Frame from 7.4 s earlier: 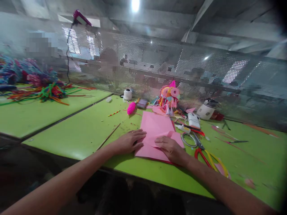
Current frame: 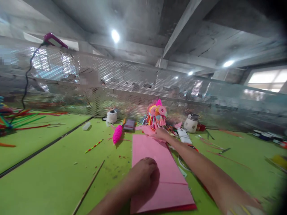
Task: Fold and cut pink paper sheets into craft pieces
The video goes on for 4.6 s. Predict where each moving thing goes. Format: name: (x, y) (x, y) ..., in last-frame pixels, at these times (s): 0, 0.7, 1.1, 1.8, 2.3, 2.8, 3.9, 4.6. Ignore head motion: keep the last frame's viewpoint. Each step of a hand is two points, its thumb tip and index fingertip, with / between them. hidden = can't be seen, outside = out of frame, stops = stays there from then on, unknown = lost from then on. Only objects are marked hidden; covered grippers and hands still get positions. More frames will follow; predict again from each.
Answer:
left hand: (152, 175)/(155, 179) (154, 172)/(157, 179) (153, 174)/(155, 178) (154, 177)/(156, 181) (145, 153)/(145, 156) (134, 127)/(131, 124) (139, 144)/(137, 143) (145, 146)/(141, 150)
right hand: (153, 133)/(157, 133) (154, 128)/(157, 123) (150, 137)/(155, 132) (154, 136)/(154, 137) (159, 175)/(156, 164) (162, 172)/(158, 163) (166, 164)/(163, 163) (170, 155)/(177, 163)

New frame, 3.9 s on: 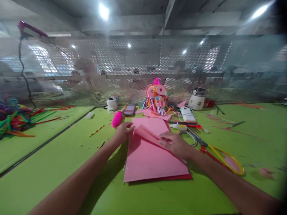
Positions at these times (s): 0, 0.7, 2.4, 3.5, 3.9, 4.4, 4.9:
creased pink paper sheet: (149, 136) (152, 143) (147, 142) (146, 143) (145, 148) (143, 145) (144, 145)
smartphone: (130, 109) (130, 109) hidden (130, 103) (129, 102) (127, 100) (126, 99)
left hand: (135, 127)/(134, 126) (140, 128)/(137, 132) unknown
right hand: (159, 142)/(158, 142) (164, 134)/(172, 141) (165, 159)/(149, 152) (162, 160)/(149, 152) (164, 163)/(149, 150) (157, 163)/(149, 151) (155, 161)/(150, 151)

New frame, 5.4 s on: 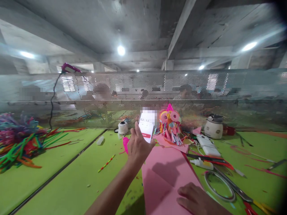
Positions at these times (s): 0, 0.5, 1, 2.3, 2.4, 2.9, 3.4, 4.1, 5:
creased pink paper sheet: (167, 190) (167, 189) (169, 191) (174, 203) (174, 205) (179, 187) (181, 198) (177, 200) (174, 173)
smartphone: (147, 125) (147, 125) (141, 134) stops
left hand: (151, 138)/(136, 122) (150, 138)/(136, 122) (145, 142)/(137, 136) (146, 141)/(145, 140) (149, 145)/(148, 144) (167, 191)/(175, 193) (164, 210)/(174, 200) (155, 186)/(162, 180) (153, 178)/(152, 182)
right hand: outside/(178, 204) outside/(178, 204) outside/(175, 202) (197, 199)/(185, 195) (193, 190)/(192, 197) (194, 180)/(193, 183) (202, 186)/(187, 173) outside/(192, 196) outside/(198, 193)

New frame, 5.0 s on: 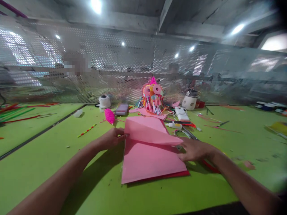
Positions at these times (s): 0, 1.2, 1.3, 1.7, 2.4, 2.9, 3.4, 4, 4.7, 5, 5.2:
creased pink paper sheet: (148, 131) (147, 132) (147, 133) (146, 132) (146, 132) (146, 131) (146, 132) (146, 133) (146, 138) (146, 146) (145, 125)
left hand: (130, 136)/(129, 140) (129, 137)/(122, 143) (129, 136)/(123, 143) (129, 134)/(126, 141) (128, 134)/(126, 140) (129, 133)/(127, 137) (142, 128)/(140, 127) (144, 129)/(140, 129) (144, 125)/(144, 131) (146, 129)/(148, 135) (135, 109)/(133, 102)
right hand: (177, 155)/(164, 142) (164, 137)/(165, 126) (165, 138)/(164, 128) (164, 137)/(161, 135) (164, 136)/(160, 137) (164, 136)/(160, 137) (165, 136)/(160, 137) (164, 136)/(159, 137) (154, 129)/(152, 122) (149, 131)/(149, 136) (158, 120)/(160, 127)

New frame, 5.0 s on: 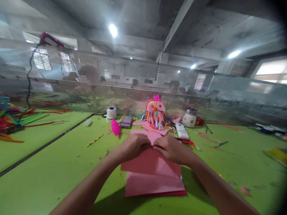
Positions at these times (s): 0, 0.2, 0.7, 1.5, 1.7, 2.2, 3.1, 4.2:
creased pink paper sheet: (151, 161) (150, 142) (156, 138) (157, 138) (157, 138) (160, 141) (159, 141) (152, 167)
left hand: (151, 146)/(152, 151) (144, 128)/(142, 121) (155, 137)/(154, 140) unknown
right hand: (154, 148)/(153, 152) (162, 137)/(163, 144) (165, 132)/(164, 138) (166, 133)/(164, 138) (166, 133)/(163, 137) (164, 133)/(162, 137) (165, 133)/(169, 143) (159, 145)/(158, 148)

